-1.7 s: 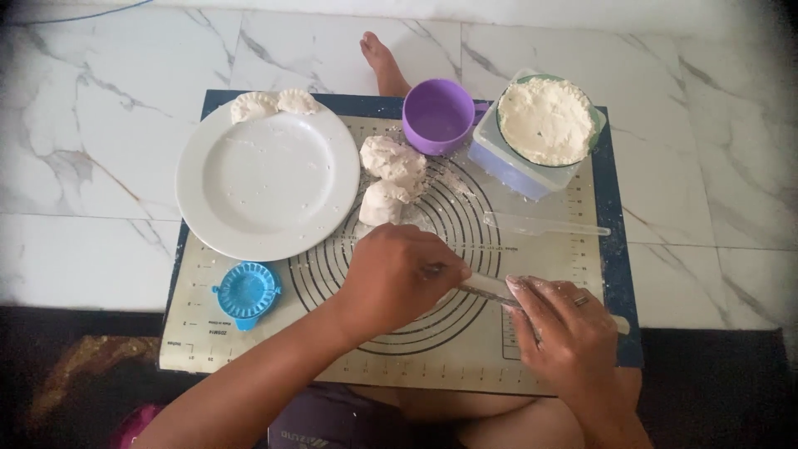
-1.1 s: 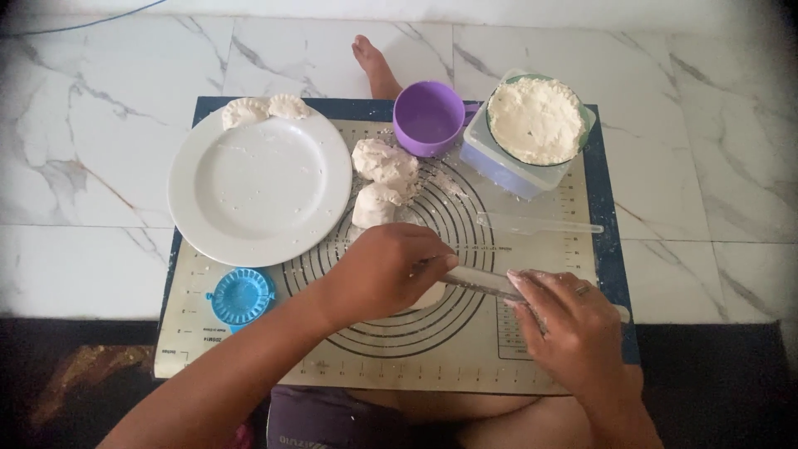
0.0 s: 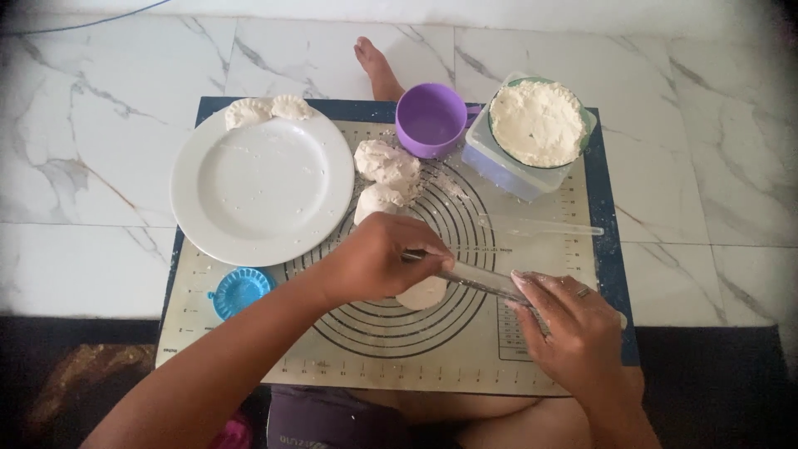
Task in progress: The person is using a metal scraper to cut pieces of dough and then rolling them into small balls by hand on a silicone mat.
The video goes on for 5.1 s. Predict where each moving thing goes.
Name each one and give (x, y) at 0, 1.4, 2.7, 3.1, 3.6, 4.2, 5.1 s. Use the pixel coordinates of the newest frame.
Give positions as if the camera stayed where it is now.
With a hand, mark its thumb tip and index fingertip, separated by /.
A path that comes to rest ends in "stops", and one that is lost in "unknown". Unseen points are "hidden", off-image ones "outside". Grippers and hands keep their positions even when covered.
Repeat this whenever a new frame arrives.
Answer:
metal rolling pin: (514, 288) (518, 279) (458, 309) (458, 264) (454, 302) (460, 259) (502, 254)
left hand: (441, 267)/(446, 260) (390, 211)/(386, 189) (409, 333)/(415, 273) (406, 291)/(414, 230) (398, 364)/(412, 302) (419, 300)/(430, 235) (305, 293)/(297, 289)
right hand: (520, 301)/(518, 275) (538, 299)/(540, 273) (478, 318)/(465, 296) (470, 278)/(455, 252) (478, 327)/(458, 295) (457, 273)/(451, 237) (529, 292)/(529, 264)

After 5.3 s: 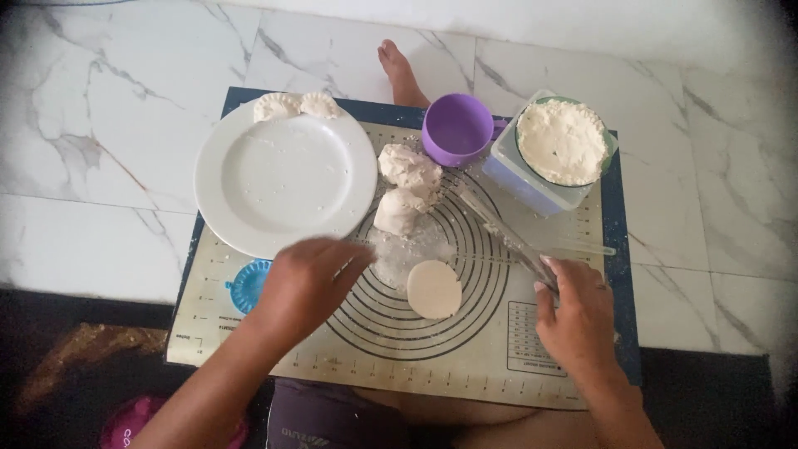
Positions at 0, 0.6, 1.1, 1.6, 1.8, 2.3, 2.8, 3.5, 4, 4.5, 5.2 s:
metal rolling pin: (520, 249) (523, 245) (525, 241) (526, 268) (530, 274) (531, 283) (521, 282) (530, 255) (522, 257) (519, 261) (526, 266)
left hand: (363, 259)/(365, 251) (422, 202)/(422, 190) (440, 221)/(439, 179) (475, 245)/(485, 230) (480, 233)/(475, 236) (501, 245)/(512, 236) (495, 235)/(489, 231) (412, 195)/(409, 192) (417, 222)/(410, 196) (408, 224)/(403, 188) (348, 236)/(332, 191)
right hand: (542, 288)/(546, 259) (532, 274)/(538, 247) (539, 274)/(545, 246) (537, 297)/(535, 264) (534, 302)/(532, 267) (540, 290)/(519, 275) (530, 298)/(509, 278) (542, 285)/(544, 257) (531, 283)/(536, 255) (526, 286)/(533, 256) (423, 300)/(430, 261)

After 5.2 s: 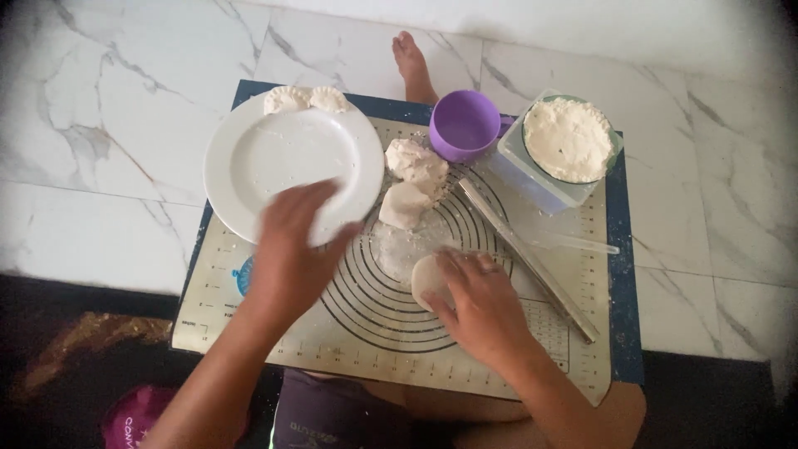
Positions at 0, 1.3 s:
blue dumpling mold: (246, 276) (280, 265)
left hand: (356, 227)/(342, 182) (267, 270)/(249, 240)
right hand: (427, 292)/(433, 254) (434, 310)/(435, 264)

